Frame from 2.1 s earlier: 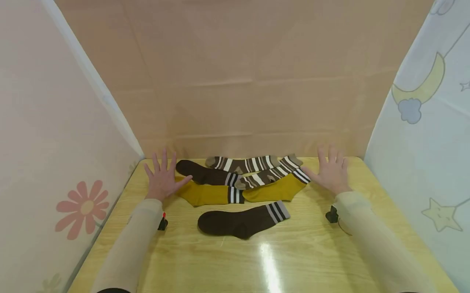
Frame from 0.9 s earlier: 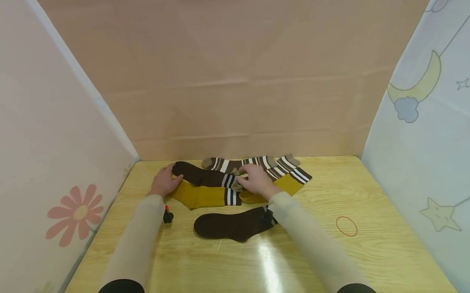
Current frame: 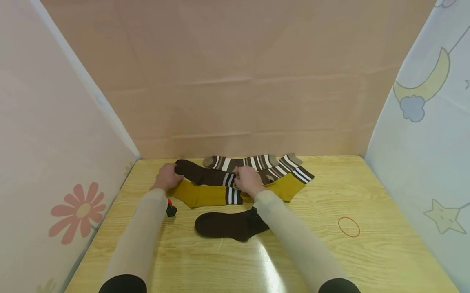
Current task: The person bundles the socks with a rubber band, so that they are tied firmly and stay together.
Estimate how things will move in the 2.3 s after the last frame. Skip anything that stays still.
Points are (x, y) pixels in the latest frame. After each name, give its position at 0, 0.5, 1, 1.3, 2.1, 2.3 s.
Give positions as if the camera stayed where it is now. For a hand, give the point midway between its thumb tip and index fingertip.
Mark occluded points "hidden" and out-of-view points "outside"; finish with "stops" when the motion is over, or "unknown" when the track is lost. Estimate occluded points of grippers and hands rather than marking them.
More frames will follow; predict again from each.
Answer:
left hand: (181, 172) (180, 172) (177, 167) (176, 165) (170, 160) (169, 160)
right hand: (240, 181) (239, 181) (239, 181) (238, 179) (236, 173) (235, 170)

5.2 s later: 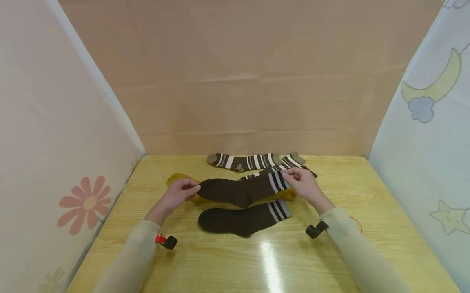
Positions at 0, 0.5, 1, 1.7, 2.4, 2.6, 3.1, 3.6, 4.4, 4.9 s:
dark brown sock with grey stripes: (242, 191) (247, 197) (249, 210) (246, 217) (245, 218) stops
left hand: (202, 190) (205, 198) (204, 210) (201, 217) (203, 218) (203, 218) (203, 221) (201, 222) (202, 221) (201, 216)
right hand: (288, 177) (293, 181) (293, 188) (288, 200) (288, 205) (288, 206) (287, 206) (287, 205) (288, 205) (287, 197)

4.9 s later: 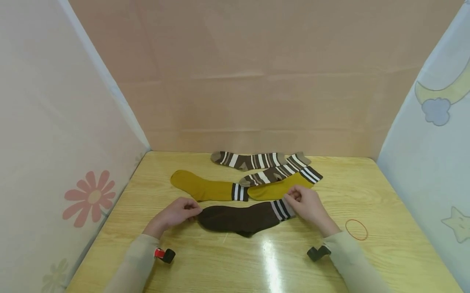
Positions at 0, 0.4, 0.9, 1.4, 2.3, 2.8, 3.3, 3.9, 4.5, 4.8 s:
left hand: (203, 214) (192, 194) (179, 181) (175, 179) (175, 182) stops
right hand: (290, 198) (270, 200) (253, 197) (244, 197) (244, 192) stops

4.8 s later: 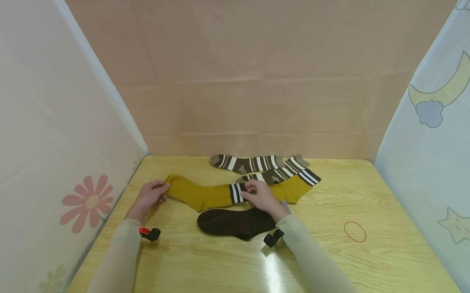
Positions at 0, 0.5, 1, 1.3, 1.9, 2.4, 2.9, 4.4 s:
mustard sock with striped cuff: (206, 196) (209, 197) (216, 195) (222, 196) (231, 199) (239, 203) (245, 210) (245, 220)
left hand: (170, 186) (171, 183) (177, 186) (180, 190) (186, 197) (192, 203) (197, 209) (202, 217)
right hand: (246, 194) (252, 188) (262, 186) (268, 186) (280, 186) (291, 189) (297, 193) (294, 206)

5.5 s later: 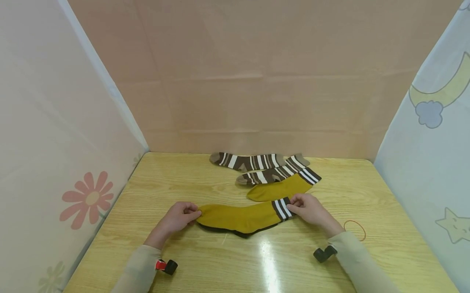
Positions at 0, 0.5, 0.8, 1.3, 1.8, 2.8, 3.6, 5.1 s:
left hand: (202, 216) (203, 217) (202, 219) (202, 221) (204, 216) (235, 204) (252, 200) (254, 198)
right hand: (293, 208) (292, 208) (292, 206) (291, 207) (291, 207) (306, 191) (319, 175) (316, 177)

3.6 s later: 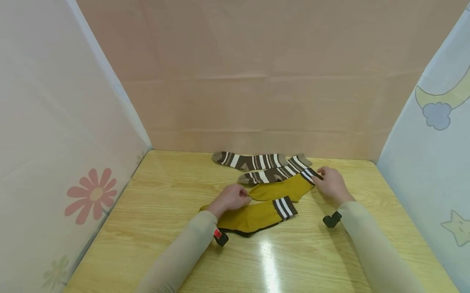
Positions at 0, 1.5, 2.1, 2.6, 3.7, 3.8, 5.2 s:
mustard sock with striped cuff: (286, 189) (284, 190) (284, 190) (285, 189) (281, 184) (279, 184) (257, 189)
left hand: (253, 200) (255, 198) (254, 196) (253, 194) (245, 184) (242, 183) (213, 186)
right hand: (321, 176) (319, 178) (321, 179) (321, 177) (324, 173) (323, 173) (304, 184)

